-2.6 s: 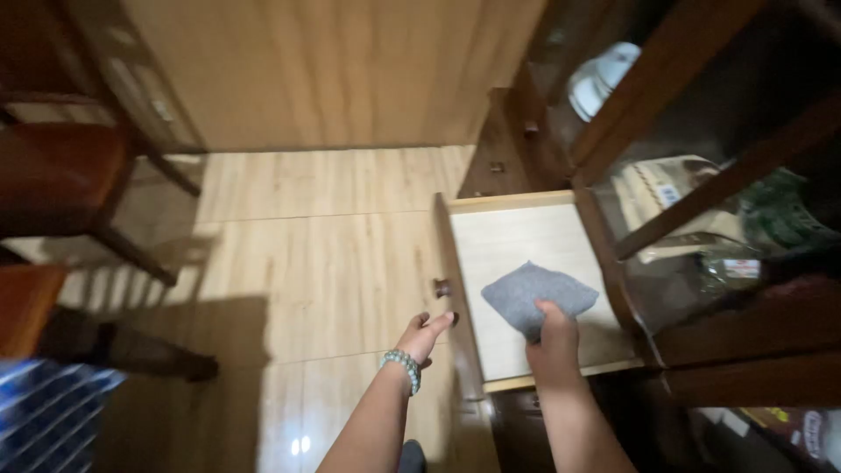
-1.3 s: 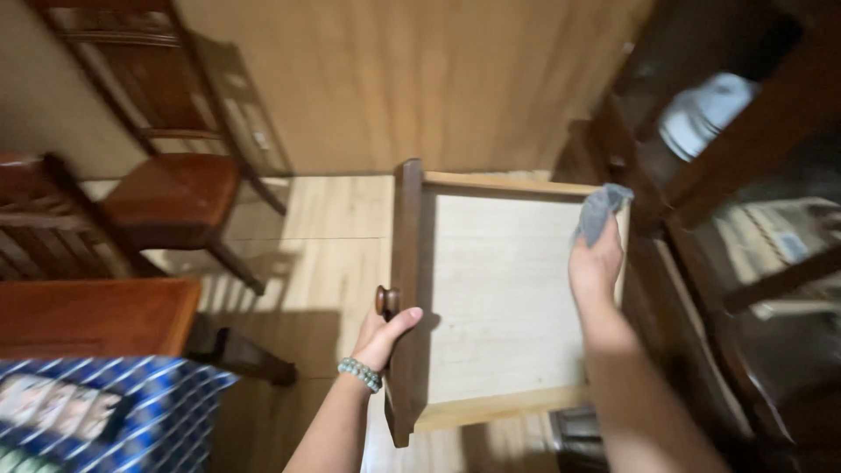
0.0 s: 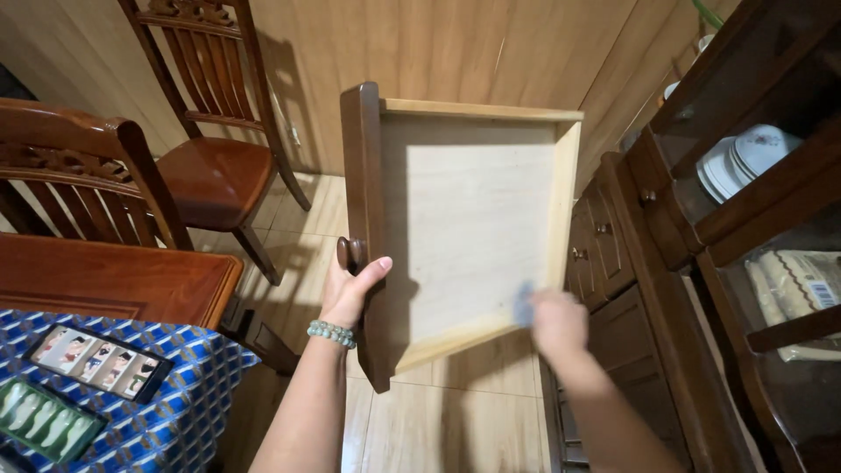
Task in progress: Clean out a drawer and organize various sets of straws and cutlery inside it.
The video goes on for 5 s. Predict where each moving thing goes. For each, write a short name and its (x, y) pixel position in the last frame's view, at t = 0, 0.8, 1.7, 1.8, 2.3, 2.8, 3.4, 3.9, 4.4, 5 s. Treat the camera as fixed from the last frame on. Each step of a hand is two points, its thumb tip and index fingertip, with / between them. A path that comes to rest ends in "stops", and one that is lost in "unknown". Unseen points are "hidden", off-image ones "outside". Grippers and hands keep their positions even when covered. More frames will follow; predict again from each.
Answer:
wooden drawer: (463, 234) (514, 239) (501, 260) (500, 261) (499, 240) (478, 229) (483, 237) (495, 220) (480, 211) (470, 227)
gray cleaning cloth: (524, 305) (449, 246) (599, 177) (593, 187) (546, 313) (567, 269) (511, 278) (446, 338) (437, 336) (539, 294)
left hand: (387, 262)/(370, 245) (421, 270)/(411, 248) (413, 291)/(395, 266) (421, 290)/(398, 268) (430, 277)/(403, 252) (417, 267)/(390, 250) (416, 276)/(390, 256) (411, 265)/(392, 247) (398, 261)/(379, 242) (408, 272)/(370, 248)
right hand: (534, 304)/(531, 303) (451, 274)/(433, 236) (595, 198)/(623, 165) (594, 211)/(614, 178) (556, 307)/(556, 296) (580, 274)/(576, 249) (535, 279)/(530, 273) (473, 355)/(442, 342) (464, 343)/(430, 334) (552, 278)/(557, 280)

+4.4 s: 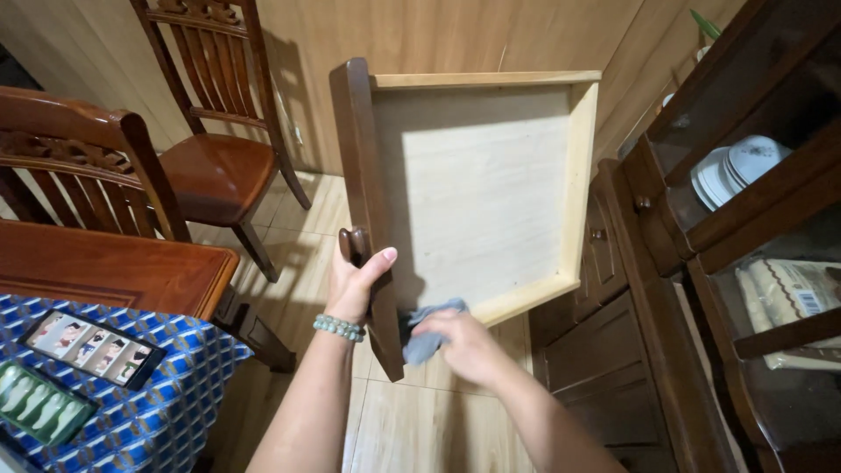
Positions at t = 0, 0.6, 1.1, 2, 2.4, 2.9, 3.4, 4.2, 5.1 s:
wooden drawer: (473, 208) (463, 223) (447, 267) (462, 286) (416, 230) (383, 224) (397, 264) (401, 293) (413, 326)
gray cleaning cloth: (428, 331) (531, 294) (421, 208) (618, 217) (568, 313) (477, 324) (411, 311) (446, 297) (400, 273)
left hand: (391, 254)/(374, 235) (401, 265)/(365, 241) (425, 292)/(380, 245) (365, 301)/(354, 281) (329, 259)/(323, 252) (336, 266)/(361, 263) (352, 279)/(377, 279) (347, 277)/(361, 284) (361, 275)/(381, 285)
right hand: (455, 339)/(422, 328) (545, 279)/(550, 281) (435, 238)/(416, 204) (617, 217)/(611, 213) (581, 301)/(575, 289) (492, 319)/(492, 294) (420, 336)/(419, 294) (441, 340)/(416, 297) (433, 303)/(395, 275)

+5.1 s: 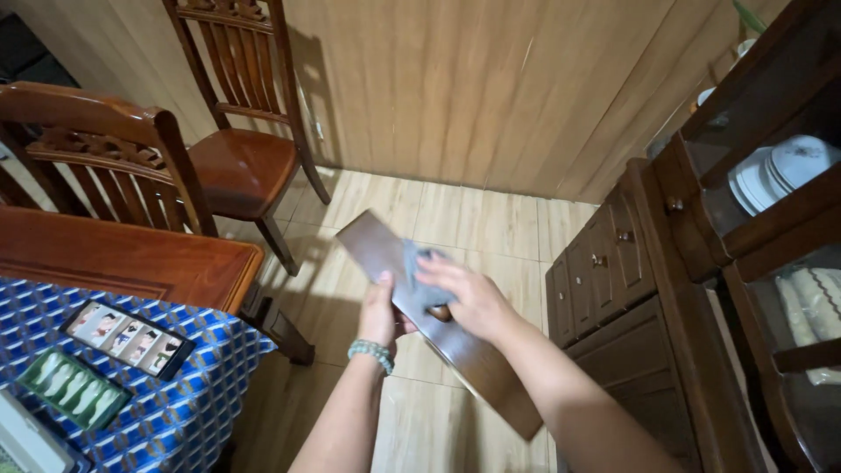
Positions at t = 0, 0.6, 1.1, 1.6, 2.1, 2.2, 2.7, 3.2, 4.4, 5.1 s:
wooden drawer: (436, 326) (443, 294) (531, 328) (555, 293) (553, 306) (553, 303) (521, 302) (522, 300) (532, 342) (497, 318)
gray cleaning cloth: (426, 273) (546, 312) (574, 359) (623, 366) (714, 412) (701, 376) (634, 296) (611, 312) (494, 251) (614, 357)
left hand: (386, 274)/(405, 284) (403, 269)/(417, 276) (507, 284)/(495, 289) (552, 304)/(504, 295) (546, 314)/(499, 309) (544, 318)/(497, 309) (519, 322)/(476, 310) (520, 324)/(474, 311) (437, 356)/(416, 287) (414, 335)/(390, 276)
right hand: (458, 304)/(420, 275) (533, 344)/(521, 304) (548, 392)/(552, 339) (621, 385)/(631, 349) (689, 434)/(727, 408) (685, 405)/(724, 377) (665, 310)/(654, 288) (632, 314)/(628, 299) (481, 295)/(466, 253) (624, 357)/(630, 353)

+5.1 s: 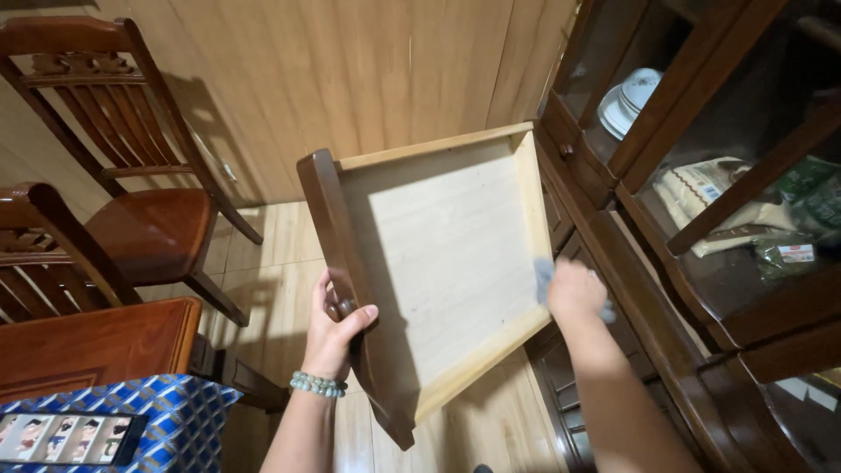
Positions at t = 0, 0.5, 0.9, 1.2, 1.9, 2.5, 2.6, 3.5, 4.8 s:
wooden drawer: (440, 273) (448, 249) (504, 258) (490, 257) (494, 241) (496, 252) (516, 264) (604, 276) (590, 279)
gray cleaning cloth: (549, 280) (539, 263) (445, 208) (541, 167) (491, 361) (560, 360) (566, 370) (621, 392) (608, 394)
left hand: (370, 311)/(333, 269) (378, 295)/(345, 255) (422, 300)/(386, 256) (403, 302)/(372, 259) (446, 281)/(392, 237) (436, 265)/(414, 254) (455, 268)/(431, 258) (541, 238)/(521, 240) (514, 268)/(499, 272)
right hand: (557, 277)/(560, 272) (541, 284)/(536, 255) (449, 239)/(421, 206) (553, 174)/(543, 149) (505, 347)/(481, 343) (595, 320)/(560, 317) (604, 325)/(570, 321) (657, 340)/(636, 342) (636, 348)/(634, 349)

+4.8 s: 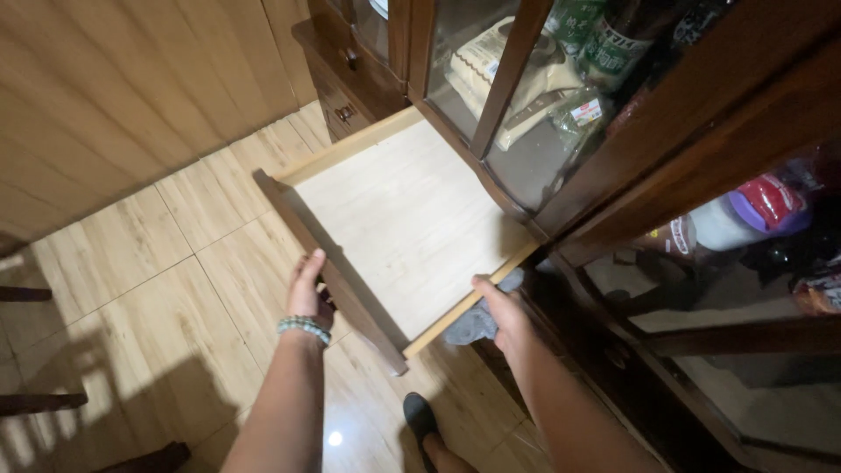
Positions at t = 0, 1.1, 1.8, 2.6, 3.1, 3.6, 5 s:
wooden drawer: (401, 234) (423, 227) stops
gray cleaning cloth: (476, 315) (258, 380) outside outside outside hidden hidden
black box of patterned chopstick rests: outside outside outside outside outside outside (422, 207)
green box of white chopstick rests: hidden outside outside outside outside outside (317, 255)
left hand: (318, 250)/(313, 252) (182, 440)/(128, 421) outside outside outside outside (339, 301)/(300, 246)
right hand: (476, 280)/(478, 276) (204, 411)/(193, 394) outside outside outside outside (427, 250)/(448, 214)

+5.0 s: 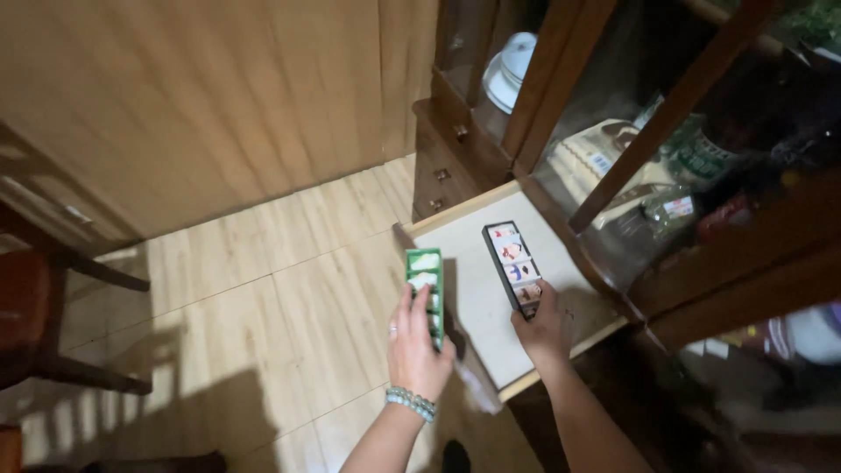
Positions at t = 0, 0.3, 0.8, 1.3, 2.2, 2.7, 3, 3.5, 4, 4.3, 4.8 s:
black box of patterned chopstick rests: (515, 269) (524, 247) (530, 246) (530, 246) (531, 241) hidden hidden hidden hidden hidden hidden
green box of white chopstick rests: (424, 296) (473, 277) (478, 268) (479, 273) (478, 265) (478, 264) (495, 251) (529, 219) (531, 219) (533, 223) hidden
left hand: (442, 340)/(422, 286) (492, 312)/(479, 265) (498, 295)/(489, 265) (461, 316)/(416, 289) (478, 295)/(471, 254) (481, 296)/(471, 265) (490, 284)/(480, 253) (486, 283)/(476, 252) (473, 301)/(466, 264) (420, 319)/(410, 281) outside
right hand: (516, 310)/(540, 280) (527, 286)/(546, 254) (513, 297)/(516, 274) (455, 366)/(468, 337) (507, 287)/(514, 259) (525, 257)/(542, 232) (517, 256)/(521, 232) (538, 261)/(524, 228) (523, 254)/(525, 224) (448, 279)/(446, 244) outside

